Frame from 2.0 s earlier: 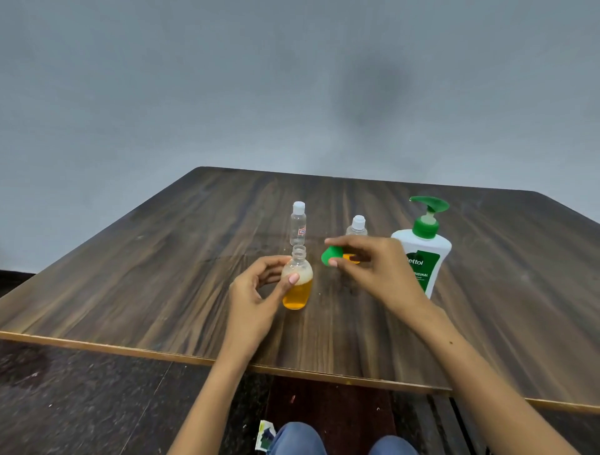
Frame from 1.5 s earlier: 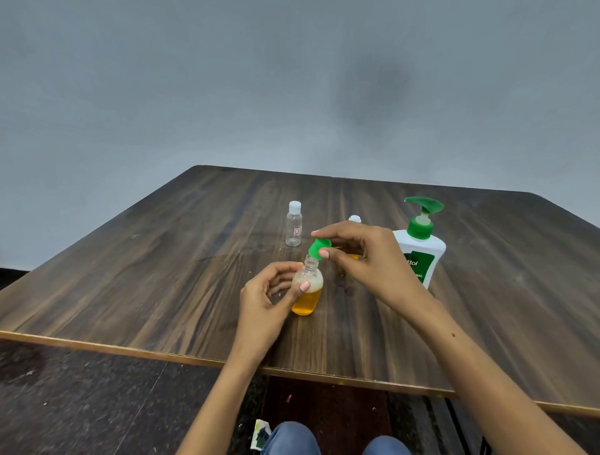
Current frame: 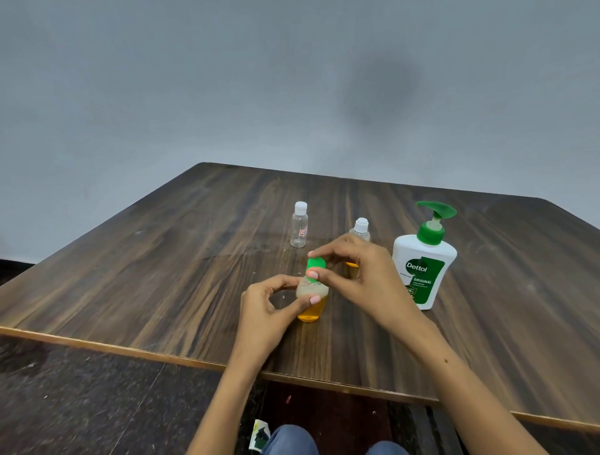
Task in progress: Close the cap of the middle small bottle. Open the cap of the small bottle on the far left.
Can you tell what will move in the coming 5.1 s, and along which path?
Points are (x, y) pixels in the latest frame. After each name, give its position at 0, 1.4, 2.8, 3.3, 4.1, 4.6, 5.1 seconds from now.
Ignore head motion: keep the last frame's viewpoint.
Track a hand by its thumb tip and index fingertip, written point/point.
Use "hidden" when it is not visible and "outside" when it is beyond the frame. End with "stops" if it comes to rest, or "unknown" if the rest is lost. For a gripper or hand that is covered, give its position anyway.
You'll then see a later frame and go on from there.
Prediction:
small oval bottle of amber liquid: (311, 298) (313, 298) (315, 297) (319, 280) (328, 240) stops
green bottle cap: (316, 268) (317, 267) (317, 269) (322, 254) (329, 217) stops
small clear cylindrical bottle: (299, 229) (299, 229) (299, 229) (299, 229) (299, 229) (299, 229) (293, 240)
left hand: (319, 297)/(312, 280) (326, 296)/(313, 283) (324, 296)/(313, 280) (331, 282)/(312, 271) (340, 236)/(311, 236) (308, 233)/(284, 208) (302, 236)/(291, 224)
right hand: (312, 271)/(309, 253) (312, 274)/(302, 251) (307, 271)/(303, 256) (365, 254)/(362, 235) (369, 264)/(366, 248) (341, 262)/(337, 246) (339, 269)/(334, 252)

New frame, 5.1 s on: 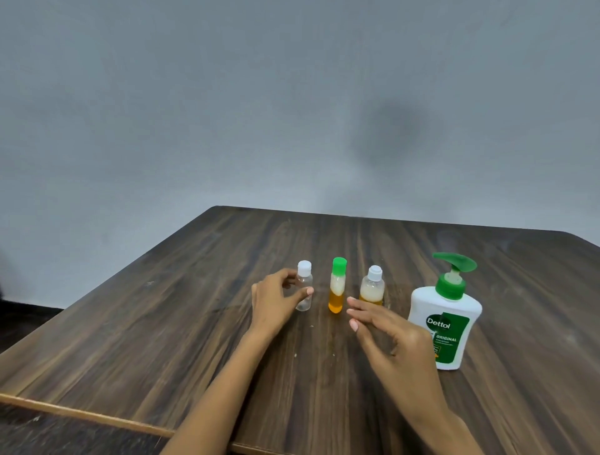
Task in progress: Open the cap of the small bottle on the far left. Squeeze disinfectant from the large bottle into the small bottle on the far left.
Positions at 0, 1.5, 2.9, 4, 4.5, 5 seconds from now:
small clear cylindrical bottle: (304, 291) (333, 365) (335, 364) (312, 350) (317, 354) (391, 323)
white bottle cap: (305, 268) (335, 333) (337, 328) (328, 321) (331, 330) (331, 330)
left hand: (313, 286)/(302, 272) (344, 365)/(338, 338) (341, 363)/(336, 337) (319, 349)/(311, 327) (333, 351)/(318, 328) (388, 327)/(380, 296)
right hand: (354, 327)/(347, 309) (324, 335)/(329, 320) (330, 339)/(336, 323) (326, 326)/(333, 324) (351, 326)/(355, 312) (462, 284)/(458, 247)

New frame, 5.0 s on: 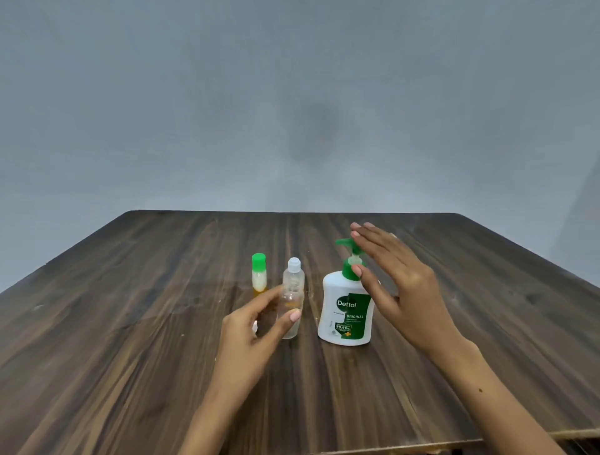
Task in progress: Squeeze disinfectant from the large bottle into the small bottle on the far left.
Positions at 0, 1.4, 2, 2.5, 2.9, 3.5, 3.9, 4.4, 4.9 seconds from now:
small clear cylindrical bottle: (291, 311) (313, 261) (313, 261) stops
left hand: (297, 314)/(291, 286) (321, 270)/(316, 247) (318, 270)/(314, 248) stops
right hand: (358, 265)/(354, 233) (359, 250)/(344, 230) (361, 249)/(345, 231) (361, 245)/(342, 235) (359, 243)/(340, 235) (359, 240)/(338, 242) stops

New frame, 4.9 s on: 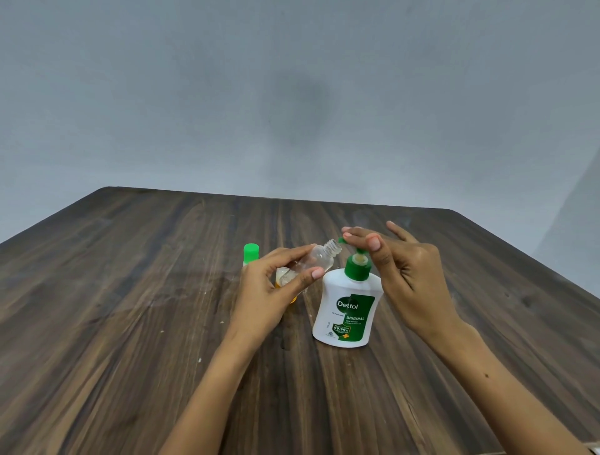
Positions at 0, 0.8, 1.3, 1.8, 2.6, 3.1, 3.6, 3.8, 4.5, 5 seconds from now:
right hand: (377, 236)/(345, 234) (379, 231)/(343, 238) (377, 229)/(344, 238) (379, 226)/(346, 236) (378, 236)/(344, 239) (384, 231)/(347, 235) (377, 244)/(348, 241) (368, 243)/(345, 235) stops

